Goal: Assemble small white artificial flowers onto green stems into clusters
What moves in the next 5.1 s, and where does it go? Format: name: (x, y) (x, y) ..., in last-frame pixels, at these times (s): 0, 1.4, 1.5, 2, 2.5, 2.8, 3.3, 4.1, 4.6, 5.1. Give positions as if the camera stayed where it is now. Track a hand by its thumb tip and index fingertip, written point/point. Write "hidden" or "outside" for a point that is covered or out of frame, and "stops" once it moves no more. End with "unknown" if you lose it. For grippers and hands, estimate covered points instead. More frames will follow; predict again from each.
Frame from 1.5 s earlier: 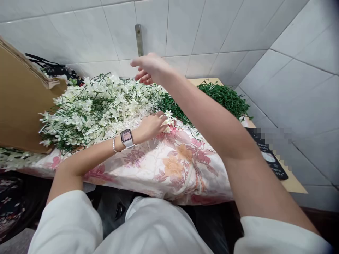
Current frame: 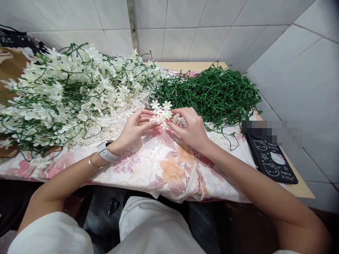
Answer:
small white flower: hidden (164, 128) (166, 128) (164, 129) (162, 129) (161, 129) (163, 134) stops
left hand: (157, 122)/(155, 117) (162, 131)/(160, 127) (160, 133)/(164, 132) (157, 126)/(158, 122) (157, 125)/(157, 122) (158, 127)/(159, 124) (162, 136)/(165, 131) stops
right hand: (170, 122)/(169, 117) (167, 129)/(170, 134) (167, 129)/(170, 136) (164, 143)/(159, 142) (167, 142)/(165, 145) (168, 139)/(163, 139) (167, 131)/(163, 132) (168, 130)/(166, 130) (168, 131)/(166, 132) (167, 132)/(165, 134)

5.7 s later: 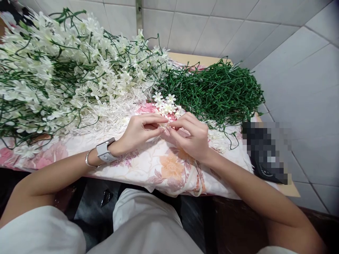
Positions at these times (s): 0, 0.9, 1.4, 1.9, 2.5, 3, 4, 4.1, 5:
green plastic stem: hidden hidden hidden hidden hidden hidden (199, 129) (198, 127) (187, 121)
left hand: (164, 130)/(169, 122) (165, 131)/(171, 123) (167, 123)/(168, 133) (169, 125)/(167, 134) (170, 134)/(170, 132) (165, 126)/(160, 135) (167, 131)/(164, 138) stops
right hand: (171, 127)/(168, 130) (168, 128)/(168, 129) (174, 128)/(173, 128) (169, 138)/(163, 136) (170, 129)/(170, 133) (197, 106)/(201, 110) (169, 127)/(173, 127) (168, 128)/(172, 128) (167, 125)/(174, 135)

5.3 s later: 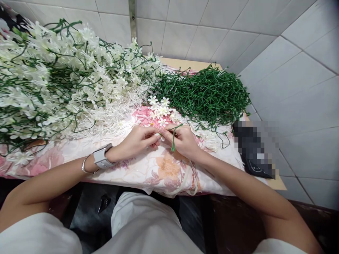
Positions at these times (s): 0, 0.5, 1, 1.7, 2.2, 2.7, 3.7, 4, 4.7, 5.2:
small white flower: (158, 135) (160, 133) (159, 136) (155, 137) (176, 146) (169, 144) (171, 145) stops
green plastic stem: (176, 128) (179, 123) (172, 125) (173, 126) (183, 132) (174, 139) (170, 135) (171, 137) (172, 139) hidden
small white flower: hidden hidden hidden hidden hidden hidden (162, 124) (162, 126) (162, 128) (161, 131)
left hand: (160, 136)/(158, 144) (163, 134)/(162, 142) (161, 135)/(155, 144) (157, 139)/(151, 144) (144, 119)/(142, 122) (139, 137)/(136, 140) (161, 128)/(158, 126) (161, 127)/(159, 128) (161, 129)/(159, 133) (161, 126)/(161, 129)
right hand: (161, 131)/(164, 140) (165, 125)/(168, 136) (162, 132)/(165, 141) (170, 125)/(171, 124) (176, 121)/(180, 131) (166, 122)/(164, 124) (163, 126)/(166, 123) (164, 127)/(165, 122) (164, 132)/(164, 124) (164, 132)/(163, 129)

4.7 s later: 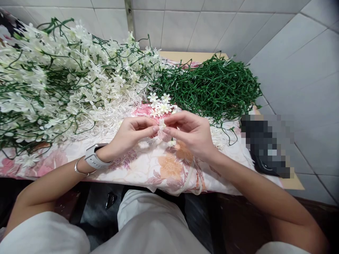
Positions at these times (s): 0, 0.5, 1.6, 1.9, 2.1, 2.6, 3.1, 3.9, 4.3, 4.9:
small white flower: (172, 143) (172, 143) (180, 147) (182, 150) (182, 151) (180, 153) (181, 154) (118, 78) outside hidden
green plastic stem: (172, 138) hidden hidden hidden hidden hidden hidden hidden (40, 2) hidden
small white flower: (162, 126) (160, 130) (158, 122) (158, 120) (157, 122) (157, 129) (158, 127) hidden hidden hidden
left hand: (160, 128)/(158, 132) (160, 125)/(160, 127) (155, 118)/(152, 118) (156, 122)/(154, 124) (157, 124)/(154, 126) (157, 130)/(156, 130) (158, 128)/(157, 128) unknown
right hand: (163, 131)/(164, 123) (164, 131)/(162, 128) (168, 119)/(164, 121) (164, 124)/(161, 126) (163, 124)/(159, 126) (161, 130)/(160, 136) (162, 128)/(159, 132) (189, 100)/(184, 100) (181, 108)/(176, 109) (162, 122)/(159, 122)

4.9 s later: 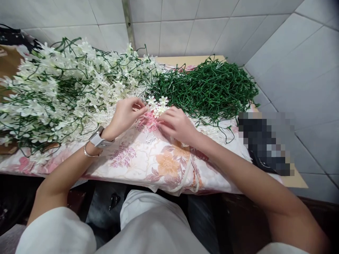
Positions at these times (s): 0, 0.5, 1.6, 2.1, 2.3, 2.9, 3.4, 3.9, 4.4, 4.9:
small white flower: hidden (152, 117) (156, 123) (158, 117) (159, 118) (158, 122) (160, 119) (157, 122) (160, 123) (156, 117)
left hand: (148, 109)/(145, 111) (151, 116)/(148, 116) (158, 122)/(155, 125) (157, 120)/(155, 115) (158, 122)/(157, 118) (160, 125)/(159, 119) (161, 124)/(160, 120) (159, 125)/(160, 128) (160, 121)/(162, 113) (155, 121)/(152, 128)
right hand: (159, 122)/(156, 122) (159, 124)/(155, 124) (162, 123)/(160, 127) (159, 120)/(160, 121) (159, 119)/(162, 119) (164, 120)/(161, 121) (162, 118)/(164, 119) (160, 123)/(161, 120) (161, 121)/(162, 119) (186, 103)/(183, 105)

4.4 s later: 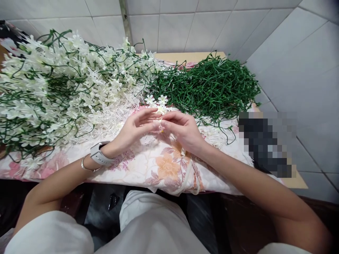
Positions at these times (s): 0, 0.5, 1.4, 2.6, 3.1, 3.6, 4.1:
small white flower: (160, 125) (156, 118) (160, 127) (159, 126) (158, 126) (160, 128) (159, 129)
green plastic stem: hidden hidden (183, 142) (173, 146) (170, 143) (172, 142) (175, 144)
left hand: (160, 123)/(162, 114) (155, 122)/(152, 130) (155, 128)/(155, 131) (161, 129)/(162, 132) (158, 125)/(152, 136) stops
right hand: (162, 123)/(162, 121) (187, 103)/(183, 105) (169, 119)/(165, 122) (162, 126)/(160, 127) (161, 127)/(158, 126) (163, 125)/(162, 125) (162, 126)/(163, 128)

